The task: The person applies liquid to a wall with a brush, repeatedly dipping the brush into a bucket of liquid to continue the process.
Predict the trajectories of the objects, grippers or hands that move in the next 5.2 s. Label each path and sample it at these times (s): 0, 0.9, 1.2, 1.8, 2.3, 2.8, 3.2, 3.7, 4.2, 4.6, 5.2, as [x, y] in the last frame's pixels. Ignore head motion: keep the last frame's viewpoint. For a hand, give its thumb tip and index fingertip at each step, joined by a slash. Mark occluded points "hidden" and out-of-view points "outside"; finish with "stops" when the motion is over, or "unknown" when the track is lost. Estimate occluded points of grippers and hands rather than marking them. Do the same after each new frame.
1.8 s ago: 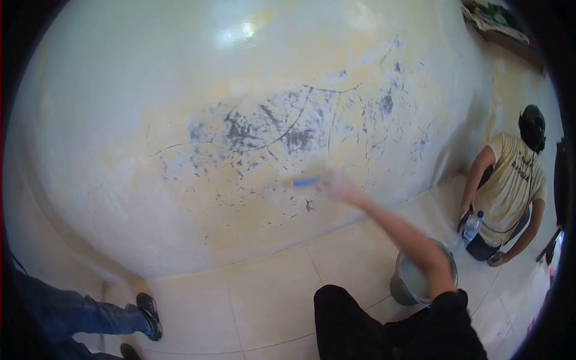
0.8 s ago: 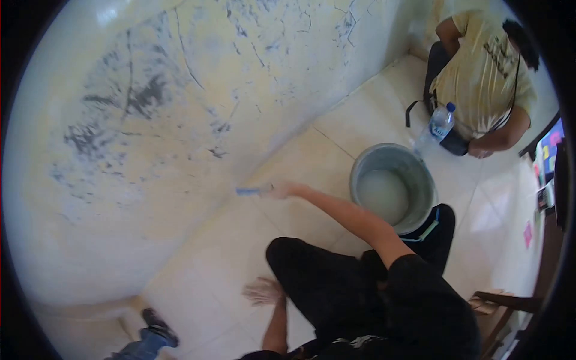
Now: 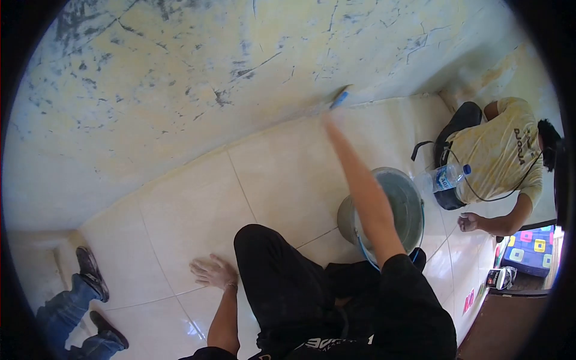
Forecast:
blue-handled paint brush: [339, 100] [309, 78] outside [226, 128] outside [323, 240] [321, 227] [314, 226] [308, 220] [308, 220] [303, 220]
left hand: [211, 256]/[192, 261] [209, 258]/[191, 262] [209, 259]/[191, 263] [209, 259]/[191, 264] [210, 259]/[192, 265] [201, 277]/[188, 277] [306, 254]/[308, 252] [323, 229]/[315, 227] [323, 226]/[319, 224] [320, 225]/[317, 222] [314, 224]/[313, 221]
right hand: [326, 108]/[328, 113] [323, 101]/[325, 93] [370, 16]/[376, 8] [239, 150]/[235, 128] [259, 42]/[259, 1] [330, 262]/[331, 260] [327, 245]/[322, 246] [329, 245]/[323, 235] [331, 260]/[332, 247] [325, 255]/[329, 247] [326, 260]/[328, 249]

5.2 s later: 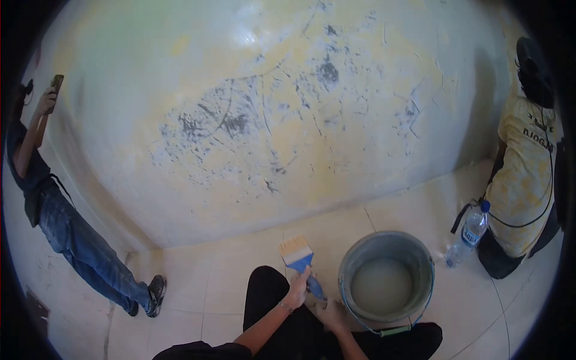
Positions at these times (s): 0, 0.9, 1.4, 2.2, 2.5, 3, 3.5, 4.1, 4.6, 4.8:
blue-handled paint brush: [301, 263] [389, 260] [391, 267] [390, 241] [402, 241] [406, 245] [396, 250] [388, 256] [368, 239] [378, 240]
left hand: [307, 266]/[312, 268] [380, 257]/[376, 247] [385, 263]/[382, 253] [389, 236]/[383, 231] [397, 244]/[387, 242] [389, 255]/[390, 253] [375, 267]/[378, 261] [372, 254]/[370, 251] [356, 258]/[357, 257] [368, 261]/[368, 262]
right hand: [316, 304]/[326, 301] [326, 304]/[339, 286] [324, 303]/[332, 290] [331, 301]/[336, 288] [334, 298]/[337, 287] [335, 301]/[338, 288] [337, 301]/[340, 289] [328, 313]/[340, 300] stops

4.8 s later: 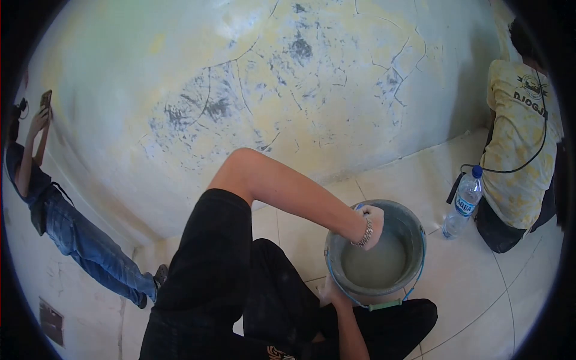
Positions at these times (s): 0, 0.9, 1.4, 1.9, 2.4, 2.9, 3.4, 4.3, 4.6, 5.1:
blue-handled paint brush: [360, 208] [338, 108] [230, 13] [227, 92] [255, 163] [256, 34] [156, 50] [171, 61] [231, 90] [234, 95]
left hand: [351, 230]/[352, 231] [318, 100]/[324, 96] [225, 20]/[223, 20] [224, 108]/[222, 94] [251, 174]/[248, 163] [230, 51]/[250, 36] [157, 60]/[155, 53] [187, 73]/[175, 60] [208, 100]/[222, 81] [216, 103]/[229, 88]
right hand: [318, 284]/[332, 269] [318, 288]/[332, 269] [322, 288]/[336, 269] [321, 288]/[336, 270] [322, 286]/[335, 269] [322, 287]/[335, 275] [316, 291]/[331, 282] stops

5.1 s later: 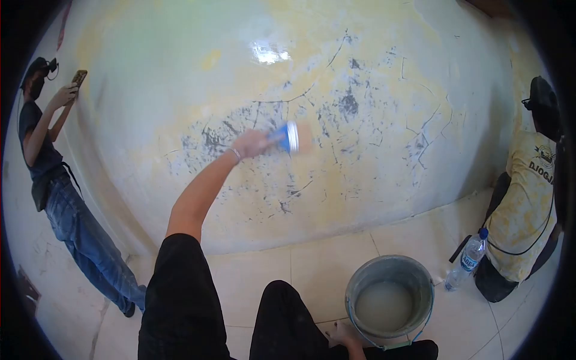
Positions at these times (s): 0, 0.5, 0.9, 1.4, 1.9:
blue-handled paint brush: [284, 138] [322, 254] [302, 283] [291, 268] [295, 222]
left hand: [263, 141]/[280, 130] [314, 268]/[312, 265] [295, 304]/[291, 298] [278, 291]/[274, 284] [297, 283]/[282, 270]
right hand: [326, 333]/[338, 324] [322, 316]/[331, 306] [296, 302]/[292, 286] [290, 295]/[282, 275] [289, 242]/[300, 233]

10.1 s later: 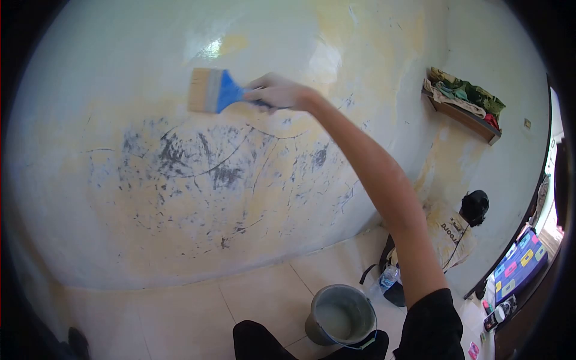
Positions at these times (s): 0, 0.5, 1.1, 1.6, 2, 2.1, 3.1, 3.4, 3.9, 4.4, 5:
blue-handled paint brush: hidden [337, 165] [291, 312] [292, 334] [293, 327] [291, 325] [283, 323] stops

